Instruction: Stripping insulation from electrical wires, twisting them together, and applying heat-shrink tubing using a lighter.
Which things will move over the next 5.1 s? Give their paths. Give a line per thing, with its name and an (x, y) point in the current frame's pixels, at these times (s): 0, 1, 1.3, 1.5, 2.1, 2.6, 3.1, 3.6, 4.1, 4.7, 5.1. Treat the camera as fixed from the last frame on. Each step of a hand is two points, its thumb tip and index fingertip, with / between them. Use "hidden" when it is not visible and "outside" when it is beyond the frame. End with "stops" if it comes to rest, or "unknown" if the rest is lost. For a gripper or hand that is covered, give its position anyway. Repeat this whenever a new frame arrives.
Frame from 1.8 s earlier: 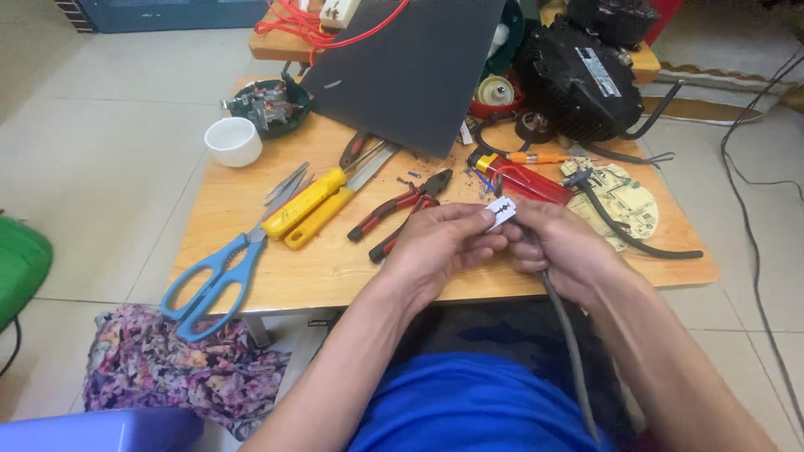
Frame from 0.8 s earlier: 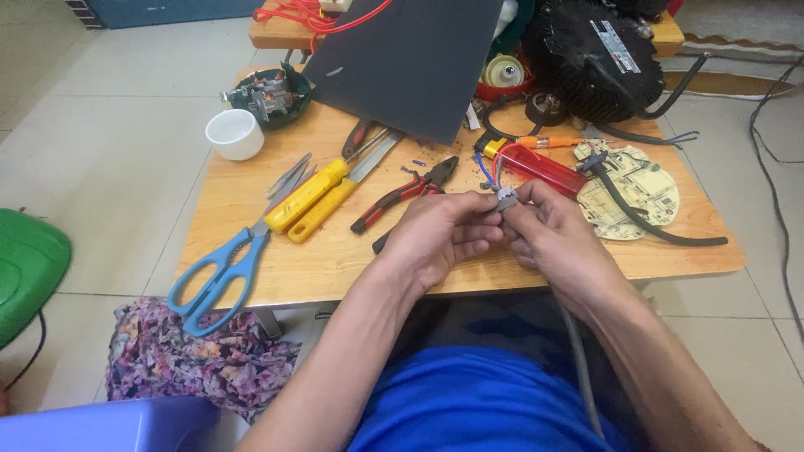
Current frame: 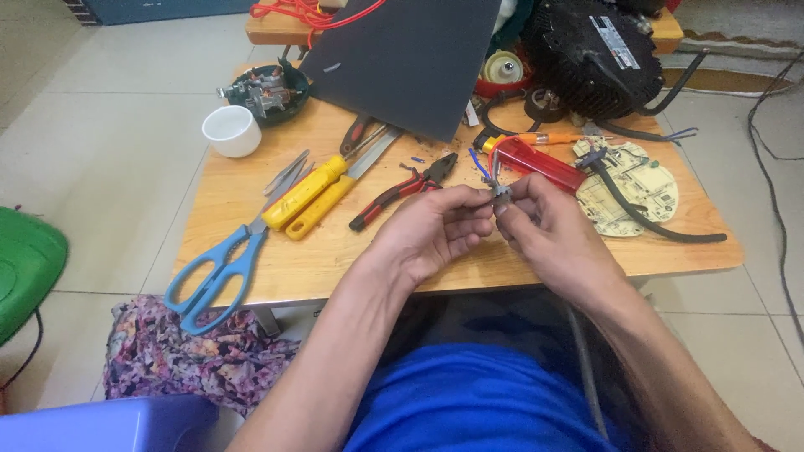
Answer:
grey cable with red and blue wires: (574, 319) (577, 297) (572, 304) (576, 310) (578, 317) (578, 327) (581, 331) (580, 326) (584, 321) (582, 292) (601, 281)
left hand: (484, 195)/(488, 199) (494, 200)/(495, 207) (489, 200)/(492, 202) (489, 198)/(492, 203) (485, 195)/(488, 199) (482, 190)/(486, 200) (486, 185)/(488, 193) (488, 183)/(486, 188) (491, 193)/(490, 196) (464, 175)/(460, 169) (469, 199)/(488, 181)
right hand: (505, 215)/(498, 207) (520, 200)/(517, 210) (510, 196)/(506, 212) (512, 200)/(501, 215) (513, 199)/(496, 215) (516, 200)/(500, 209) (520, 199)/(503, 203) (521, 194)/(501, 207) (523, 197)/(505, 216) (530, 186)/(509, 212) (525, 184)/(516, 207)

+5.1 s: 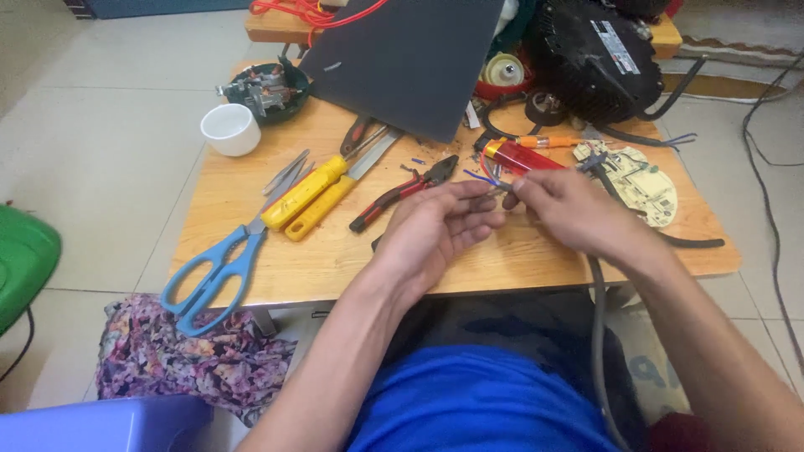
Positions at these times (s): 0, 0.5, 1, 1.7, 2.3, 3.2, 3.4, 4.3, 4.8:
double-edge razor blade: hidden hidden hidden (486, 196) (487, 196) (483, 203) (481, 204) (503, 151) (442, 111)
grey cable with red and blue wires: (598, 284) (584, 291) (584, 291) (582, 291) (583, 295) (583, 377) (584, 379) (606, 308) (596, 284)
left hand: (467, 202)/(485, 184) (471, 185)/(475, 191) (478, 198)/(476, 194) (483, 208)/(483, 208) (487, 210)/(484, 211) (477, 218)/(477, 219) (475, 220)/(475, 221) (492, 172)/(489, 163) (434, 130)/(430, 122)
right hand: (522, 186)/(513, 210) (510, 197)/(509, 232) (510, 190)/(520, 224) (506, 195)/(504, 228) (503, 198)/(508, 229) (491, 220)/(494, 223) (489, 223)/(493, 227) (508, 206)/(505, 203) (556, 224)/(529, 262)

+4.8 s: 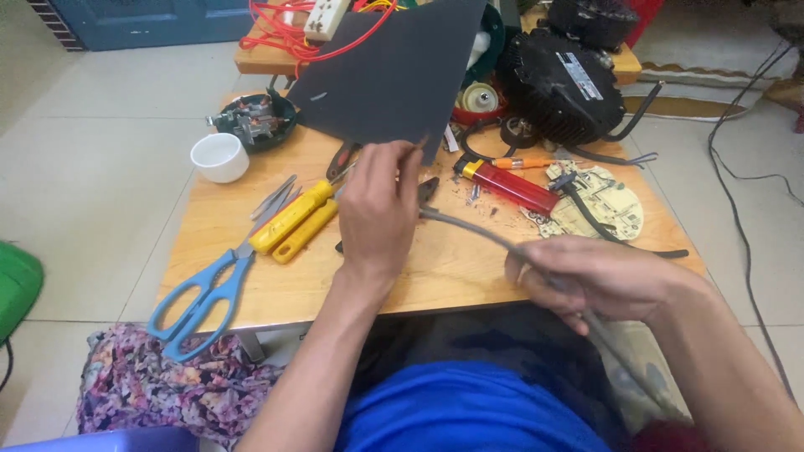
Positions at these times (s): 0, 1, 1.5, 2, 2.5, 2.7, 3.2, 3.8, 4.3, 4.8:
grey cable with red and blue wires: (572, 299) (588, 318) (554, 298) (565, 310) (559, 309) (559, 309) (559, 309) (559, 322) (476, 223) (630, 347)
left hand: (415, 159)/(411, 152) (440, 151)/(436, 143) (443, 154)/(436, 159) (449, 206)/(449, 206) (467, 214)/(466, 217) (469, 219)/(468, 221) stops
right hand: (532, 243)/(510, 280) (519, 218)/(532, 243) (459, 202)/(485, 243) (493, 211)/(482, 235) (495, 207)/(486, 237) (495, 207)/(487, 236) (490, 207)/(486, 236) (481, 220)/(484, 246) (477, 231)/(479, 243) (475, 234)/(484, 238)

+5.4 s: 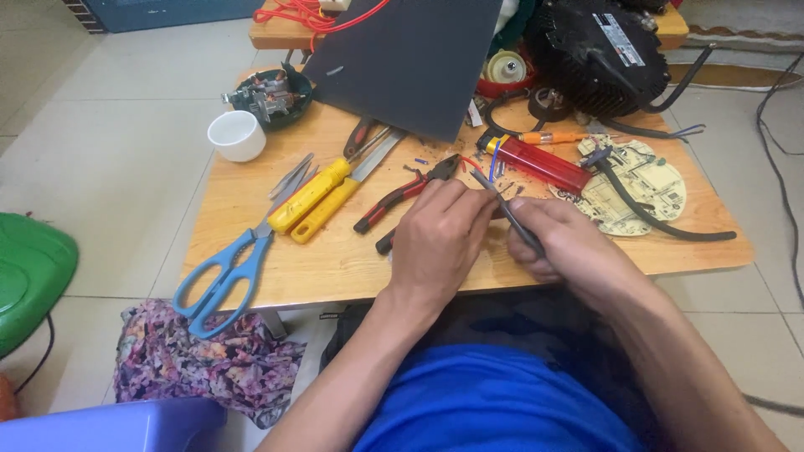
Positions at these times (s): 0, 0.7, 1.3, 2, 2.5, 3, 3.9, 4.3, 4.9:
grey cable with red and blue wires: (528, 236) (500, 201) (502, 203) (504, 199) (524, 210) (555, 214) (524, 208) (536, 215) (519, 220)
short grey cable sheath piece: (482, 180) (479, 177) (479, 183) (484, 183) (491, 178) (510, 164) (503, 181) (487, 181) (397, 165)
left hand: (496, 199)/(493, 197) (491, 199)/(490, 197) (494, 203)/(492, 199) (495, 204)/(492, 202) (496, 205)/(494, 203) (478, 191)/(478, 186) (507, 194)/(505, 186) (483, 198)/(482, 192) (473, 188)/(466, 159)
right hand: (519, 200)/(501, 230) (504, 205)/(495, 235) (510, 206)/(502, 240) (517, 199)/(511, 238) (529, 192)/(520, 226) (545, 183)/(524, 208) (526, 192)/(507, 216) (534, 184)/(508, 213) (509, 198)/(493, 213)

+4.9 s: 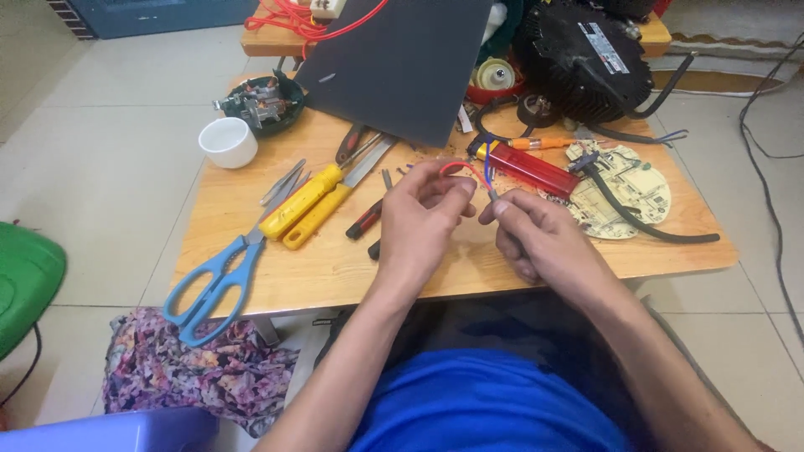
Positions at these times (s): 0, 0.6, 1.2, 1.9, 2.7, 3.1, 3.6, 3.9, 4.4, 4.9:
grey cable with red and blue wires: (509, 226) (551, 260) (576, 286) (570, 287) (696, 331) (579, 290) (575, 290) (578, 294) (685, 328) (684, 327)
large red lighter with yellow top: (526, 168) (526, 168) (526, 168) (526, 168) (549, 160) (525, 133) (512, 176) (514, 198) (509, 209) (496, 206)
red and black pliers: (376, 213) (376, 213) (424, 184) (406, 185) stops
left hand: (463, 195)/(457, 166) (451, 184)/(455, 173) (435, 190)/(433, 186) (417, 200)/(384, 197) (512, 165)/(522, 147) (508, 130)/(518, 115) (539, 149)/(506, 131) (546, 141)/(539, 172) (510, 150)/(524, 177) (488, 137)/(519, 173)
right hand: (500, 204)/(484, 219) (519, 211)/(507, 244) (531, 194)/(516, 213) (533, 188)/(521, 193) (567, 175)/(559, 181) (580, 172)/(572, 179) (577, 169)/(566, 180) (577, 170)/(565, 179) (570, 162)/(559, 190) (559, 172)/(546, 182)

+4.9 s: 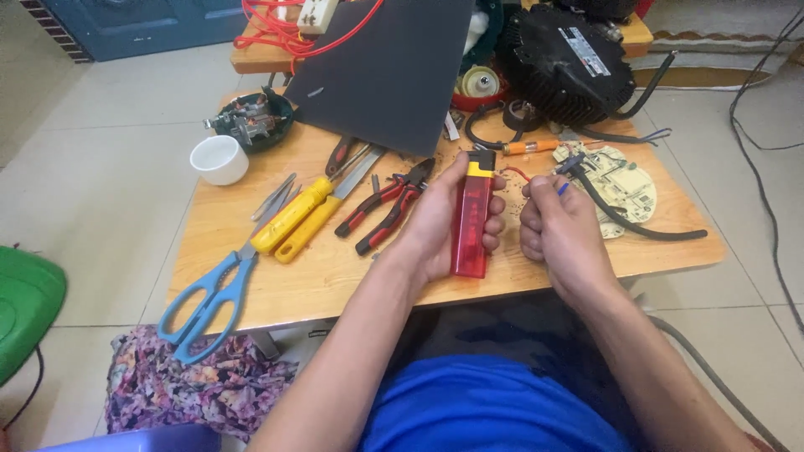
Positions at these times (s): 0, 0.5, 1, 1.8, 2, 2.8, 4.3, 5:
grey cable with red and blue wires: (666, 326) (665, 328) (666, 327) (675, 335) (681, 342) (670, 331) stops
left hand: (467, 148)/(500, 181) (512, 192)/(488, 175) (498, 181)/(476, 172) (496, 164)/(488, 174) (486, 159)/(498, 195) (484, 153)/(512, 203) (509, 150)/(513, 202) (502, 152)/(508, 199)
right hand: (538, 179)/(526, 189) (523, 184)/(512, 193) (515, 186)/(503, 203) (539, 180)/(533, 195) (543, 180)/(537, 192) (538, 180)/(522, 192) (542, 166)/(528, 176) (542, 167)/(528, 180)

